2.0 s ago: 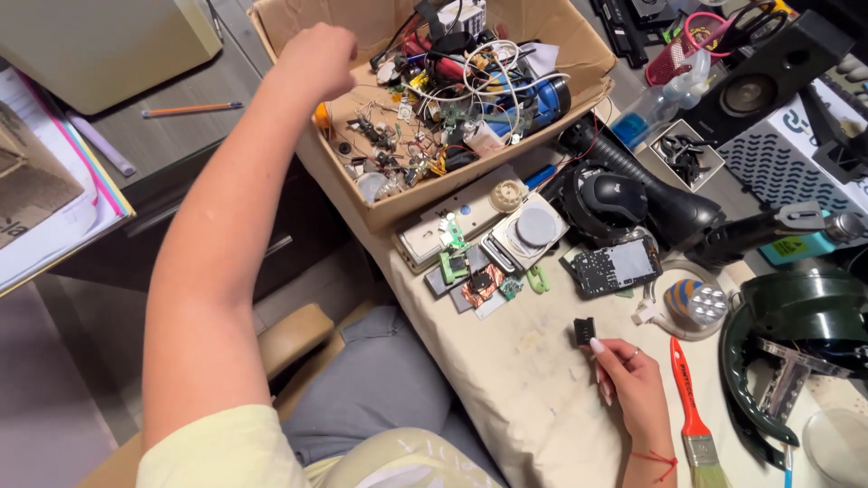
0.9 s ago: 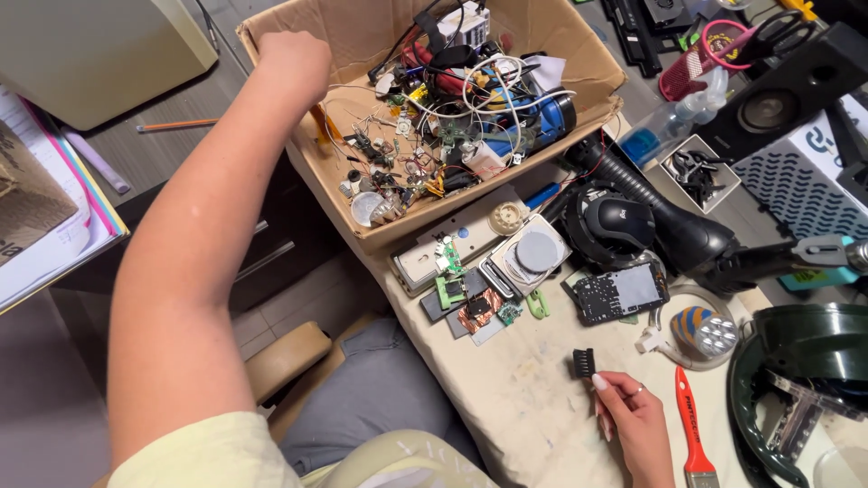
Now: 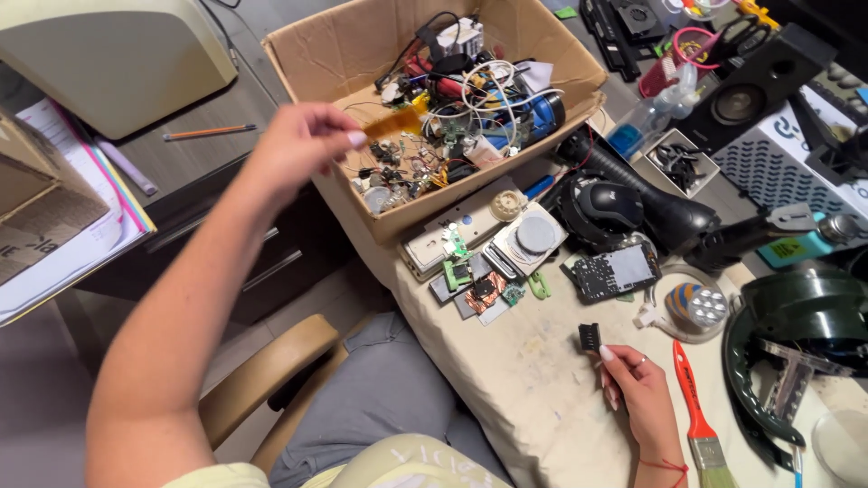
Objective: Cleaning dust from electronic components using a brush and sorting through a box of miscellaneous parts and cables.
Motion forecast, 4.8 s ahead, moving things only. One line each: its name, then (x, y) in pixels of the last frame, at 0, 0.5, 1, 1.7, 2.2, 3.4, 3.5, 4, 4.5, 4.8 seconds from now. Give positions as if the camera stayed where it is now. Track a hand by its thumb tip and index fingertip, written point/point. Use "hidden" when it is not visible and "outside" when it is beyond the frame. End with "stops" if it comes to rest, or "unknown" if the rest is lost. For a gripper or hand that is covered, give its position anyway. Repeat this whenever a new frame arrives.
amber flat heating strip: (389, 126) (561, 323) (561, 340) (555, 344) (554, 354) (542, 370) (546, 367) (550, 365) (556, 374) (553, 362)
small black cleaning brush: (604, 369) (647, 359) (662, 353) (662, 416) stops
orange-handled paintbrush: (697, 419) (697, 419) (697, 419) (759, 429) (605, 374) (619, 373) (636, 374) (607, 390) (655, 429) (612, 409)
left hand: (364, 143)/(362, 138) (527, 332)/(526, 319) (535, 349)/(531, 338) (531, 361)/(531, 331) (520, 369)/(532, 341) (522, 372)/(511, 355) (520, 374)/(509, 355) (520, 373)/(509, 360) (524, 377)/(507, 372) (523, 374)/(507, 372)
right hand: (605, 353)/(596, 353) (641, 352)/(632, 349) (646, 354)/(651, 353) (747, 425)/(763, 436) (624, 354)/(627, 363) (624, 355)/(624, 360) (638, 358)/(637, 363) (626, 369)/(620, 371) (656, 417)/(661, 415) (619, 398)/(614, 397)

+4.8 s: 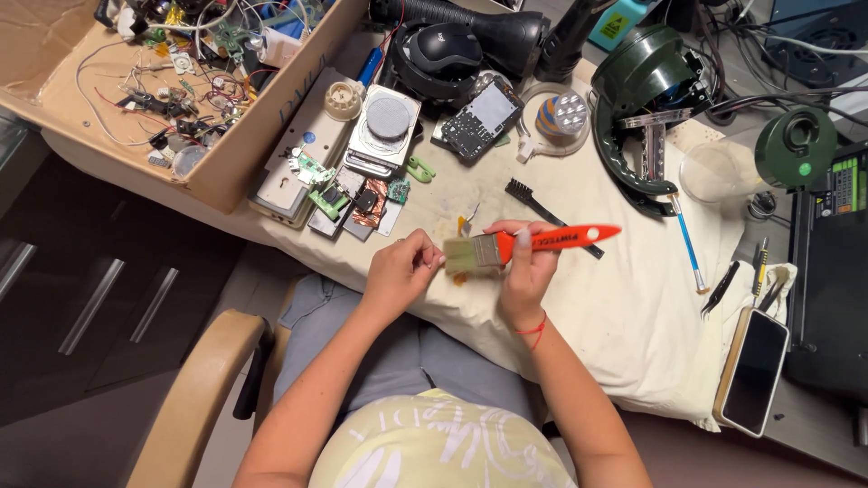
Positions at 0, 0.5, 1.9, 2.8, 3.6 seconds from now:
amber flat heating strip: (461, 233) (463, 242) (309, 128) (306, 150) (306, 150)
orange-handled paintbrush: (522, 244) (522, 203) (555, 185) (538, 193) (542, 200)
tangled white cable: (231, 16) (231, 16) (231, 16) (231, 16) outside
left hand: (441, 260)/(426, 265) (440, 260)/(423, 268) (278, 167)/(294, 175) (132, 22)/(120, 17) (246, 11)/outside
right hand: (524, 231)/(521, 233) (515, 189)/(519, 196) (568, 160)/(565, 166) (543, 169)/(542, 178) (548, 178)/(546, 184)

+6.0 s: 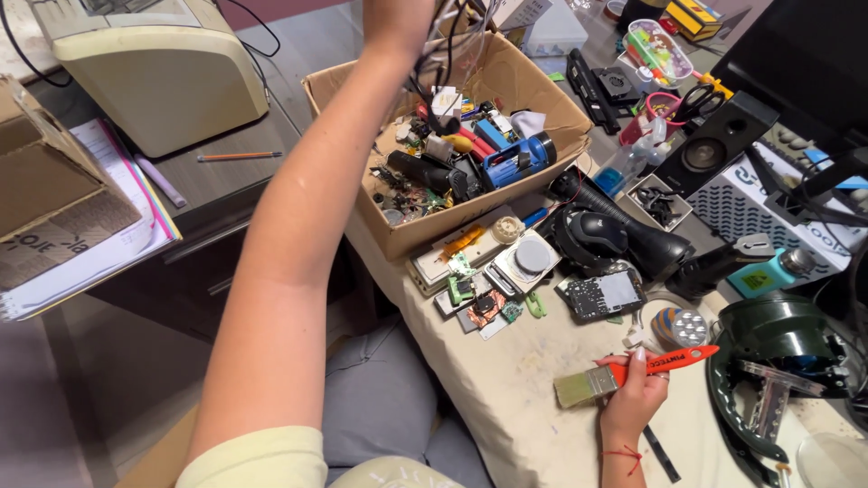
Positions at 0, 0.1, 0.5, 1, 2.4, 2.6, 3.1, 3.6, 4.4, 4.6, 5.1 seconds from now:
orange-handled paintbrush: (627, 373) (627, 371) (584, 372) (525, 350) stops
black cable with strap: hidden hidden (450, 65) (466, 69) (539, 68) (586, 64) (666, 114) (723, 149) (670, 193) (588, 132) (469, 214)
tangled white cable: hidden hidden (465, 28) (466, 44) (440, 131) (430, 135) (430, 108) (427, 105) (442, 122) (447, 122) (452, 124)
right hand: (642, 351)/(641, 360) (641, 352)/(640, 360) (577, 354)/(579, 341) (551, 259)/(552, 267) (568, 83)/(556, 83) (696, 34)/(692, 57) unknown

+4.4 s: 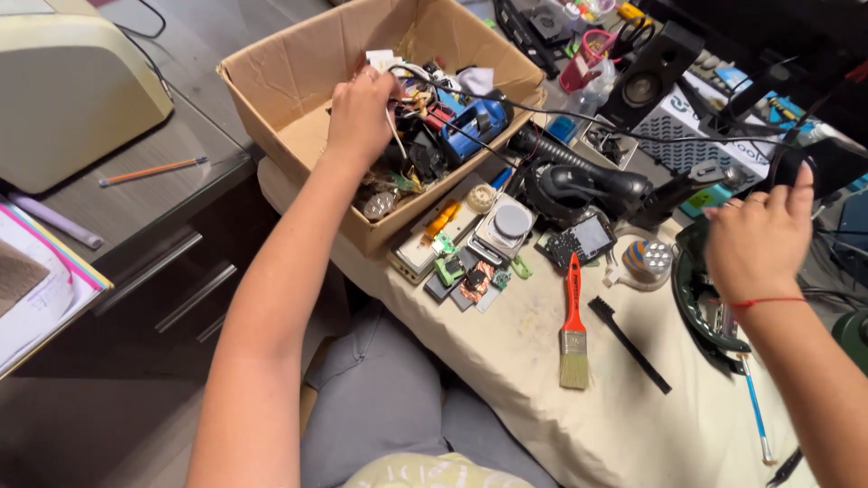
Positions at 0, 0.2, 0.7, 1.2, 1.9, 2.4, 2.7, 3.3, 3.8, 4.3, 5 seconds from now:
black cable with strap: (631, 133) (552, 84) (442, 187) (468, 119) (483, 122) (482, 148) (512, 148) (475, 193) (452, 130) (455, 125) (468, 111)
tangled white cable: (404, 95) (413, 94) (423, 97) (415, 101) (437, 100) (433, 100) (430, 106) (430, 112) (433, 105) (425, 110) (429, 139)
left hand: (378, 106)/(398, 98) (397, 104)/(399, 95) (414, 116)/(406, 101) (406, 112)/(395, 100) (383, 107)/(401, 95) (375, 107)/(399, 77) (373, 103)/(394, 85) (396, 108)/(410, 99) (402, 121)/(408, 100) (387, 113)/(401, 87) (390, 119)/(403, 105)
right hand: (708, 205)/(735, 222) (613, 188)/(628, 198) (426, 128)/(429, 131) (448, 139)/(453, 158) (498, 134)/(491, 152) (500, 158)/(481, 172) (542, 159)/(526, 175) (475, 211)/(481, 218) (428, 150)/(420, 156) (466, 154)/(449, 158) (476, 117)/(495, 135)

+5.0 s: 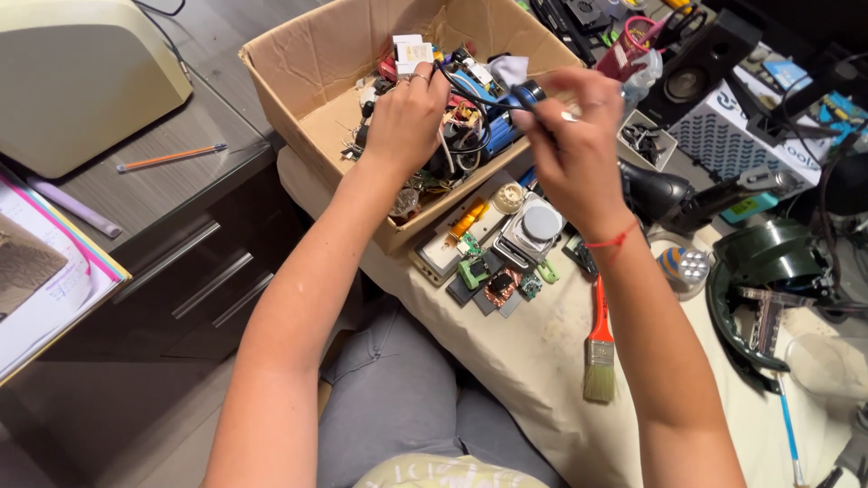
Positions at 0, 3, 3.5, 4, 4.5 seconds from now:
black cable with strap: (509, 107) hidden hidden (803, 424) (801, 418)
tangled white cable: (458, 133) (380, 107) (401, 115) (423, 130) (423, 130)
left hand: (418, 109)/(433, 95) (396, 158)/(351, 96) (395, 159)/(374, 112) (596, 188)/(588, 114) outside

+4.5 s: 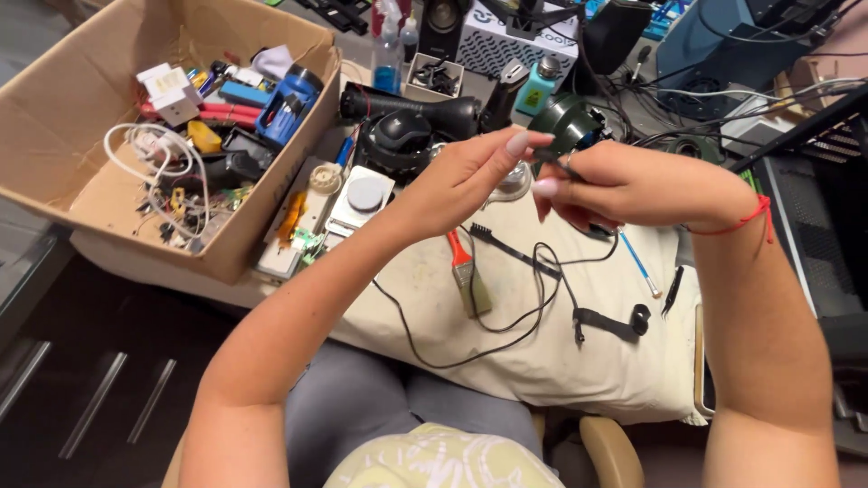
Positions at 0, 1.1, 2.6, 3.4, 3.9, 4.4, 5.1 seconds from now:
black cable with strap: (542, 255) (456, 280) (407, 364) (341, 366) (407, 299) (477, 338) (429, 288)
left hand: (520, 147)/(554, 144) (441, 240)/(455, 212) (278, 470)/outside (318, 301)/(341, 245) (376, 290)/(381, 242) (395, 358)/(423, 393) (407, 225)/(430, 172)
right hand: (534, 190)/(553, 228) (438, 281)/(442, 281) (513, 286)/(503, 281) (371, 398)/(401, 433) (518, 315)/(513, 334) (544, 299)/(541, 305) (418, 345)/(412, 346)

